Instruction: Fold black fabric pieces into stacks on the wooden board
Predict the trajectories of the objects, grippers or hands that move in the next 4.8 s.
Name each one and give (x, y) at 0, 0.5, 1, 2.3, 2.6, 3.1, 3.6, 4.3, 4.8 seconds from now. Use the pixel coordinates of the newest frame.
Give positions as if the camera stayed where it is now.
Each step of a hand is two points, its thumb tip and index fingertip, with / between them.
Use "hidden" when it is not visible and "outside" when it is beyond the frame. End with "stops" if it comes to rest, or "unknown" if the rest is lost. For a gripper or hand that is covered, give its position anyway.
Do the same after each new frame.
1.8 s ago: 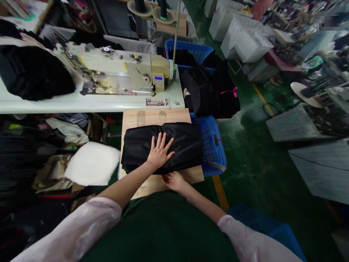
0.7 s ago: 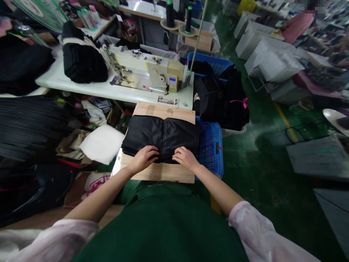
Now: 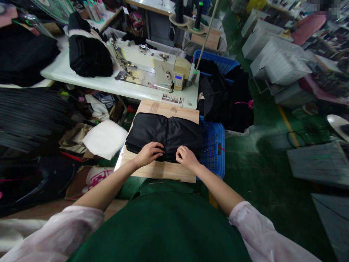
left hand: (162, 154)/(165, 154) (163, 152)/(165, 153) (163, 152)/(164, 153) (163, 154)/(164, 155) (162, 158)/(164, 155) (164, 158)/(164, 157) (164, 155)/(165, 155) (166, 153)/(165, 153) (165, 143)/(166, 145)
right hand: (178, 154)/(177, 156) (174, 158)/(175, 160) (174, 158)/(176, 160) (176, 156)/(175, 158) (177, 156)/(175, 157) (176, 156)/(175, 157) (177, 155)/(175, 157) (170, 152)/(170, 154) (170, 160)/(167, 156)

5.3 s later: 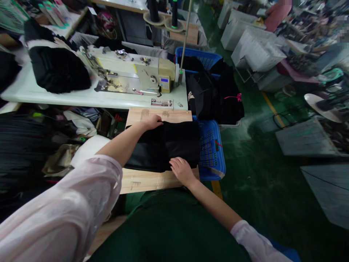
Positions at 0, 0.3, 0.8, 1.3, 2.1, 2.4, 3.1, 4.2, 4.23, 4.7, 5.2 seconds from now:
left hand: (162, 123)/(160, 124) (161, 118)/(159, 120) (168, 152)/(170, 144) (164, 150)/(162, 154) (164, 154)/(164, 157) (164, 154)/(163, 157) (165, 160)/(166, 159) (161, 125)/(163, 121) (161, 125)/(162, 123) (164, 169)/(165, 167) (162, 160)/(163, 162)
right hand: (172, 167)/(168, 162) (175, 165)/(170, 162) (175, 158)/(173, 157) (173, 169)/(172, 168) (173, 167)/(175, 169) (174, 167)/(174, 168) (178, 159)/(175, 159) (170, 169)/(168, 164) (170, 169)/(168, 164) (170, 166)/(172, 167) (173, 166)/(170, 165)

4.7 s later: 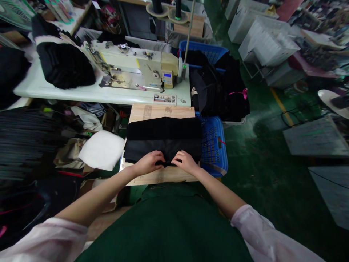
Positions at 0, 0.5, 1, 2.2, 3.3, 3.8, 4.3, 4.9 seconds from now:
left hand: (164, 164)/(166, 163) (163, 156)/(164, 157) (163, 159)/(165, 160) (165, 155)/(166, 157) (162, 122)/(166, 122) (166, 143)/(167, 143) (163, 158)/(165, 159) (164, 154)/(163, 159)
right hand: (171, 162)/(173, 162) (173, 161)/(171, 161) (173, 156)/(173, 159) (175, 155)/(174, 153) (172, 163)/(169, 158) (174, 162)/(172, 162) (175, 156)/(175, 158) (170, 157)/(166, 156)

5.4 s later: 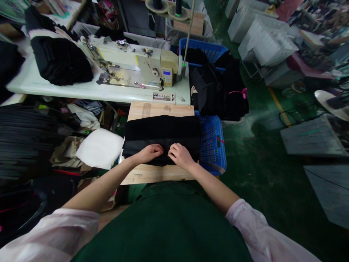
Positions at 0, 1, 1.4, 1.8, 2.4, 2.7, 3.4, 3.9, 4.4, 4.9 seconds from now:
left hand: (163, 152)/(163, 156) (160, 135)/(164, 135) (160, 125)/(161, 122) (163, 156)/(165, 157) (163, 159)/(164, 158) (160, 149)/(163, 148) (163, 153)/(166, 153) (162, 126)/(166, 121) (162, 131)/(161, 129) (163, 152)/(164, 151)
right hand: (169, 155)/(170, 155) (191, 147)/(191, 143) (170, 161)/(169, 160) (169, 161)/(170, 162) (172, 156)/(170, 157) (172, 161)/(171, 162) (174, 155)/(172, 155) (177, 157)/(177, 149) (168, 163)/(167, 160) (169, 164)/(170, 163)

